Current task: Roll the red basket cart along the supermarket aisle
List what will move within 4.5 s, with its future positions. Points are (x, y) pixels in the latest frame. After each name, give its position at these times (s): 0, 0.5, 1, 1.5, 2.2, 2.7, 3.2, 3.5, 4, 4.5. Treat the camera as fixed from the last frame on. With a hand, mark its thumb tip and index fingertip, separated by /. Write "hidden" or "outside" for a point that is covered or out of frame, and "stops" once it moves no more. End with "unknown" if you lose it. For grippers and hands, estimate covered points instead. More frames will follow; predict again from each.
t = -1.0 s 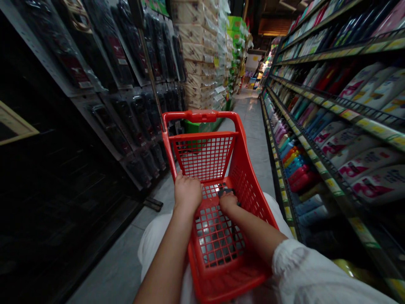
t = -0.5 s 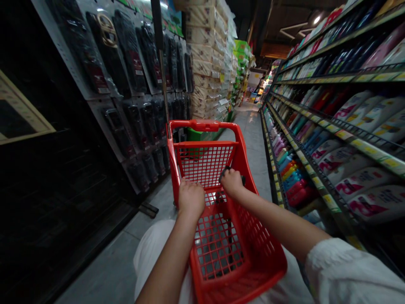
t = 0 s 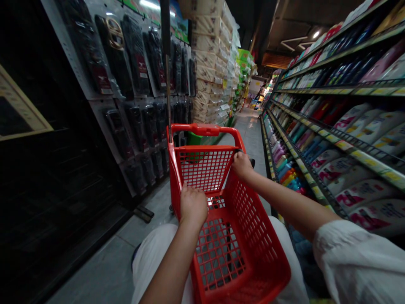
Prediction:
gray and yellow cleaning cloth: (238, 157) (237, 151) (237, 147) (239, 155) (234, 155) (237, 169) (233, 175) (232, 178) (231, 202) (221, 199)
right hand: (236, 167)/(236, 167) (238, 158)/(235, 159) (241, 155)/(235, 147) (244, 165)/(237, 155) (232, 166)/(232, 164) (231, 183)/(232, 183) unknown

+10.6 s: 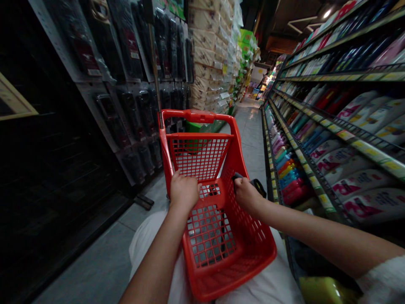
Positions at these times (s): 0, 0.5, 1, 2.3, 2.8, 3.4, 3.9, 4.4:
gray and yellow cleaning cloth: (240, 180) (245, 198) (238, 184) hidden (240, 193) (229, 159) (246, 210) (231, 168)
right hand: (241, 197)/(242, 199) (243, 216)/(241, 218) (227, 198)/(227, 196) unknown

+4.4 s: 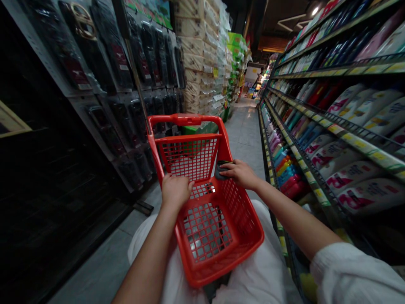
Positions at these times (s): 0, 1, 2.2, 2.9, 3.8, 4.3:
red plastic basket cart: (203, 193) (200, 191) (200, 191) (200, 192) (200, 190) (200, 185)
gray and yellow cleaning cloth: (223, 170) (206, 193) (186, 218) (203, 208) (189, 227) (182, 210)
left hand: (193, 181)/(187, 184) (178, 181)/(175, 170) (182, 182)/(180, 178) (181, 183)/(180, 180) (180, 178)/(180, 175) (183, 172)/(183, 168)
right hand: (231, 175)/(219, 174) (208, 196)/(206, 193) (191, 224)/(185, 219) (198, 218)/(195, 207) (190, 239)/(185, 225) (179, 209)/(171, 203)

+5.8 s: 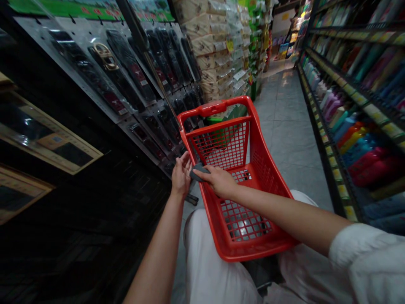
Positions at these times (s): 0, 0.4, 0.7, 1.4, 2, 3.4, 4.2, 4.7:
gray and yellow cleaning cloth: (200, 173) (217, 224) (229, 243) (232, 244) (223, 215) (227, 223) (233, 229) (239, 239)
left hand: (177, 157)/(189, 150) (206, 160)/(199, 151) (207, 160)/(200, 152) (207, 160)/(201, 153) (208, 160)/(201, 155) (208, 161)/(201, 155) stops
right hand: (209, 180)/(193, 172) (231, 230)/(207, 227) (239, 253)/(221, 255) (242, 243)/(226, 257) (225, 212)/(214, 203) (222, 222)/(218, 213) (227, 236)/(223, 226) (239, 251)/(230, 245)

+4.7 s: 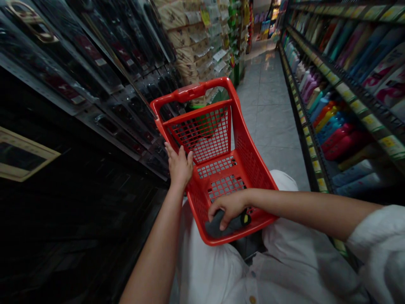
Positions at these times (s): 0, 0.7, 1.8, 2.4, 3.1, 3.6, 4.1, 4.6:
red plastic basket cart: (214, 165) (216, 173) stops
gray and yellow cleaning cloth: (225, 224) (246, 231) (241, 233) (230, 226) (268, 226) (275, 221) (264, 218) (283, 219)
left hand: (191, 152)/(184, 146) (197, 162)/(190, 155) (192, 165)/(187, 154) stops
right hand: (225, 234)/(216, 230) (251, 237)/(239, 242) (241, 235)/(236, 233) (235, 225)/(235, 228) (264, 236)/(255, 237) (276, 220)/(270, 230) (263, 219)/(258, 224) (279, 207)/(282, 223)

